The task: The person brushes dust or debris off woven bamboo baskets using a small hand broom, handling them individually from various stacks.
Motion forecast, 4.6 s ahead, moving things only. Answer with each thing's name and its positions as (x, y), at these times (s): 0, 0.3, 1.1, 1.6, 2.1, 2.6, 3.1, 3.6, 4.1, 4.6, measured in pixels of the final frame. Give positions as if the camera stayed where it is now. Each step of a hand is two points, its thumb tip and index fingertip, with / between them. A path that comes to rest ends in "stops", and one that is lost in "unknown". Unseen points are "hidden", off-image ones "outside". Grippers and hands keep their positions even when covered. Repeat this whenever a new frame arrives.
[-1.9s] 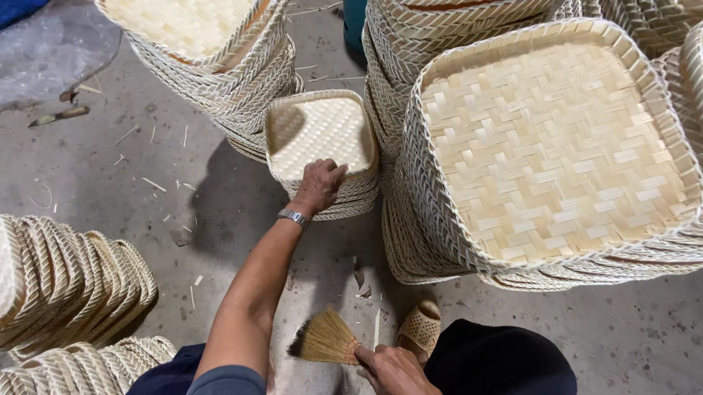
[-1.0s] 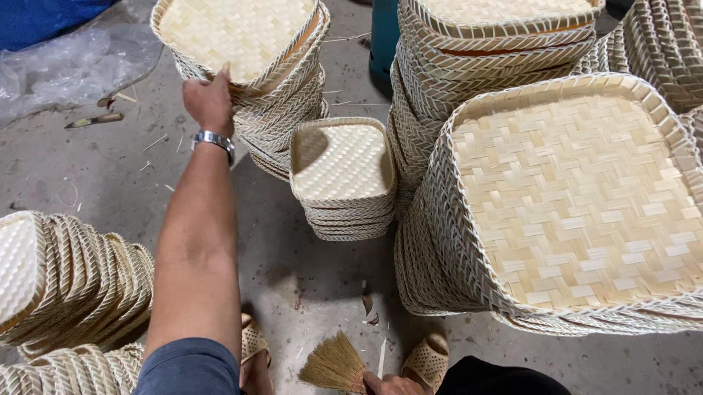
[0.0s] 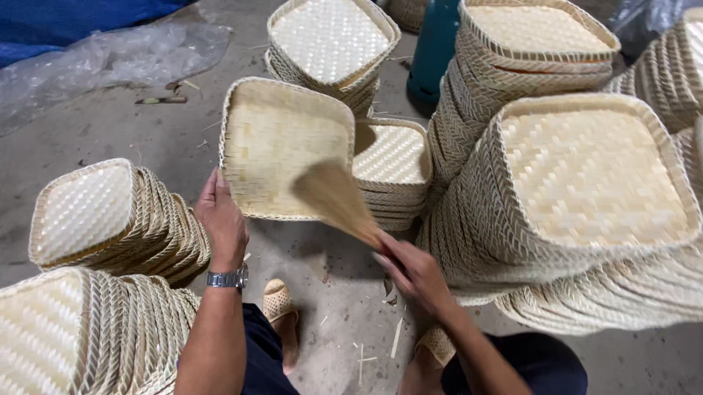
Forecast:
small straw hand broom: (346, 208) (330, 218) (334, 215) (327, 221) (292, 201) (413, 151) (330, 180) (382, 197) (394, 197) (298, 194)
square woven bamboo basket: (288, 150) (296, 158) (307, 162) (276, 147) (312, 187) (324, 216) (311, 230) (294, 198) (270, 193) (281, 190)
left hand: (221, 176)/(222, 163) (234, 173)/(233, 162) (243, 178)/(246, 166) (223, 176)/(222, 162) (248, 182)/(250, 168) (272, 185)/(266, 176) (308, 215)/(315, 198) (261, 209)/(265, 183) (237, 196)/(237, 173) (243, 198)/(243, 190)
right hand: (381, 261)/(380, 231) (360, 247)/(360, 232) (344, 213)/(335, 207) (358, 239)/(348, 239) (349, 223)/(338, 215) (380, 216)/(389, 209) (349, 244)/(360, 207) (392, 225)/(390, 216) (393, 223)/(390, 221) (347, 217)/(334, 220)

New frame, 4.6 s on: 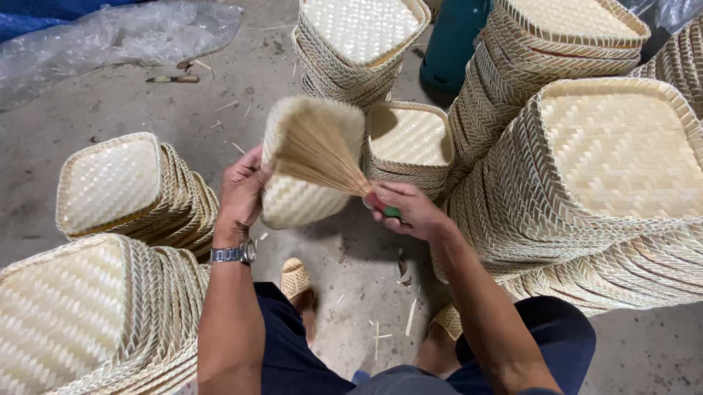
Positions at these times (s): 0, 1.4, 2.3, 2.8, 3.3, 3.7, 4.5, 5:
small straw hand broom: (333, 165) (395, 269) (395, 285) (390, 292) (378, 283) (377, 294) (380, 302) (377, 303)
square woven bamboo basket: (312, 162) (332, 145) (411, 133) stops
left hand: (276, 168)/(275, 160) (343, 180)/(344, 172) (416, 167)/(423, 168) (426, 154)/(429, 135) (245, 91)/(282, 74) (151, 137)/(186, 106) (133, 156)/(162, 121) (154, 155)/(179, 121)
right hand: (381, 189)/(366, 192) (418, 291)/(418, 286) (414, 312)/(418, 308) (406, 315)/(413, 309) (399, 304)/(399, 296) (399, 311)/(401, 303) (402, 315)/(403, 308) (399, 316)/(401, 311)

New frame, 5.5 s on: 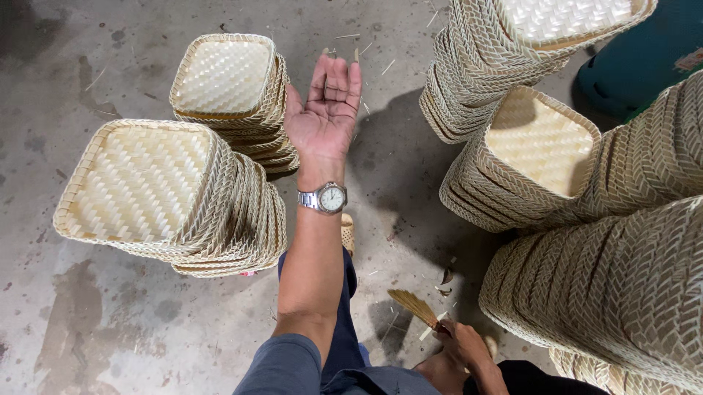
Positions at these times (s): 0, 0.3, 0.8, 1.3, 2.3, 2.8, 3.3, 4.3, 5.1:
small straw hand broom: (418, 309) (420, 311) (427, 313) (427, 314) (428, 314) (427, 315) (425, 314) (413, 294) (409, 297)
square woven bamboo basket: (571, 8) (571, 8) (571, 8) (571, 8) (571, 8) (571, 8) (571, 8) (571, 8) outside
left hand: (285, 85)/(322, 59) (286, 92)/(320, 62) (273, 96)/(303, 63) (273, 97)/(302, 64) (273, 100)/(301, 66) (273, 102)/(300, 67) (274, 101)/(302, 67) (472, 27)/(473, 42) (484, 14)/(470, 9)
right hand: (437, 335)/(441, 332) (440, 336)/(441, 327) (449, 338)/(450, 332) (449, 339)/(450, 333) (449, 339)/(451, 336) (448, 339)/(450, 335) (447, 338)/(448, 333) (431, 321)/(433, 312) (431, 326)/(431, 311)

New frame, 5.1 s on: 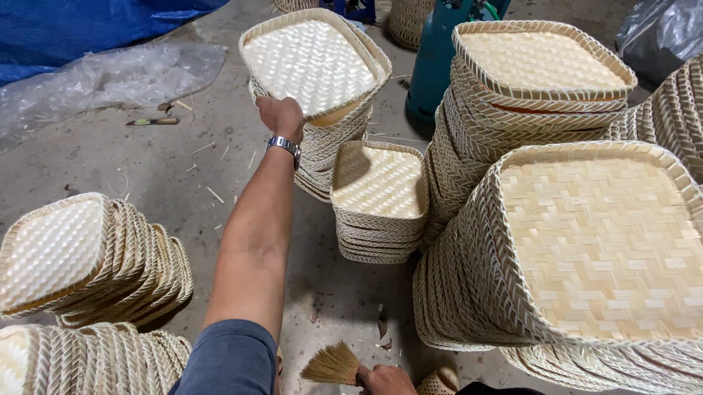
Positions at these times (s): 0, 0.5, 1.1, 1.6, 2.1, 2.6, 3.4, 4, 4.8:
small straw hand broom: (338, 368) (393, 253) (275, 334) (279, 355) (440, 232) (330, 302) (350, 268) (381, 290) (391, 260)
square woven bamboo basket: (310, 66) (223, 137) (262, 266) (258, 251) (307, 342) (304, 305) (249, 351) (228, 315) (274, 301)
left hand: (286, 103)/(273, 102) (190, 184)/(179, 160) (236, 297)/(220, 266) (233, 289)/(216, 259) (234, 316)/(235, 280) (327, 295)/(326, 288) (204, 346)/(216, 304) (211, 318)/(206, 287) (248, 347)/(248, 312)
right hand: (368, 388)/(364, 371) (411, 306)/(414, 290) (314, 366)/(305, 351) (346, 387)/(336, 369) (402, 300)/(410, 292) (336, 380)/(344, 347) (389, 327)/(389, 298) (387, 324)/(388, 309) (389, 320)/(383, 321)

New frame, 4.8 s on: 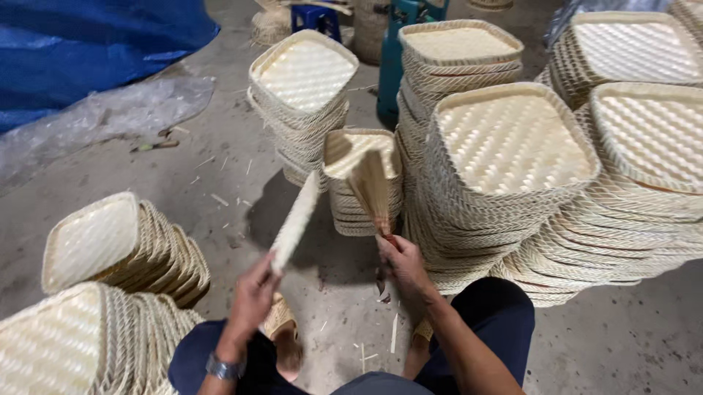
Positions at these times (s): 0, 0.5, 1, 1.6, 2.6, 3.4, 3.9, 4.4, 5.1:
small straw hand broom: (376, 197) (396, 194) (396, 203) (327, 247) (381, 302) (372, 309) (368, 320) (375, 300) (386, 268)
square woven bamboo basket: (295, 223) (332, 236) (296, 209) (288, 238) (360, 156) stops
square woven bamboo basket: (303, 72) (303, 72) (303, 72) (303, 72) (303, 72) (303, 72) (303, 72) (303, 74) (261, 184)
left hand: (277, 274)/(274, 248) (315, 312)/(318, 275) (265, 256)/(256, 239) (247, 269)/(247, 260) (345, 176)/(338, 184) (330, 175)/(313, 172) (302, 106)/(298, 122) (297, 112)/(295, 117) (222, 214)/(220, 201)
right hand: (381, 240)/(377, 247) (379, 239)/(384, 238) (391, 248)/(389, 245) (364, 277)/(353, 264) (404, 329)/(410, 325) (398, 338)/(401, 329) (391, 338)/(392, 336) unknown

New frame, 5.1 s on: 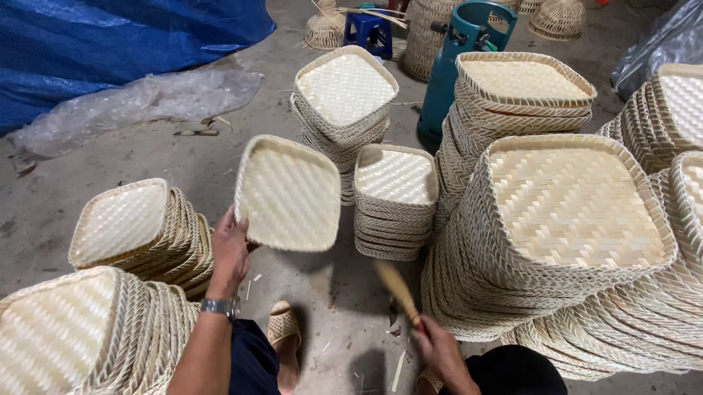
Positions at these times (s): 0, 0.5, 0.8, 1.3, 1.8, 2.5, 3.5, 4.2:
small straw hand broom: (402, 296) (356, 227) (314, 234) (410, 203) (417, 185) (333, 225) (420, 189) (412, 180)
square woven bamboo basket: (288, 194) (318, 246) (322, 257) (315, 223) (350, 253) (335, 256) (320, 231) (329, 240)
left hand: (245, 218)/(244, 204) (258, 243)/(265, 230) (268, 245)/(273, 230) (250, 242)/(255, 227) (271, 241)/(261, 224) (281, 246)/(284, 232) (255, 239)/(263, 228) (315, 283)/(323, 267)
right hand: (412, 340)/(413, 334) (378, 273)/(379, 262) (362, 277)/(350, 260) (394, 257)/(398, 252) (408, 240)/(415, 237) (366, 276)/(372, 242) (409, 247)/(417, 238) (404, 242)/(409, 239)

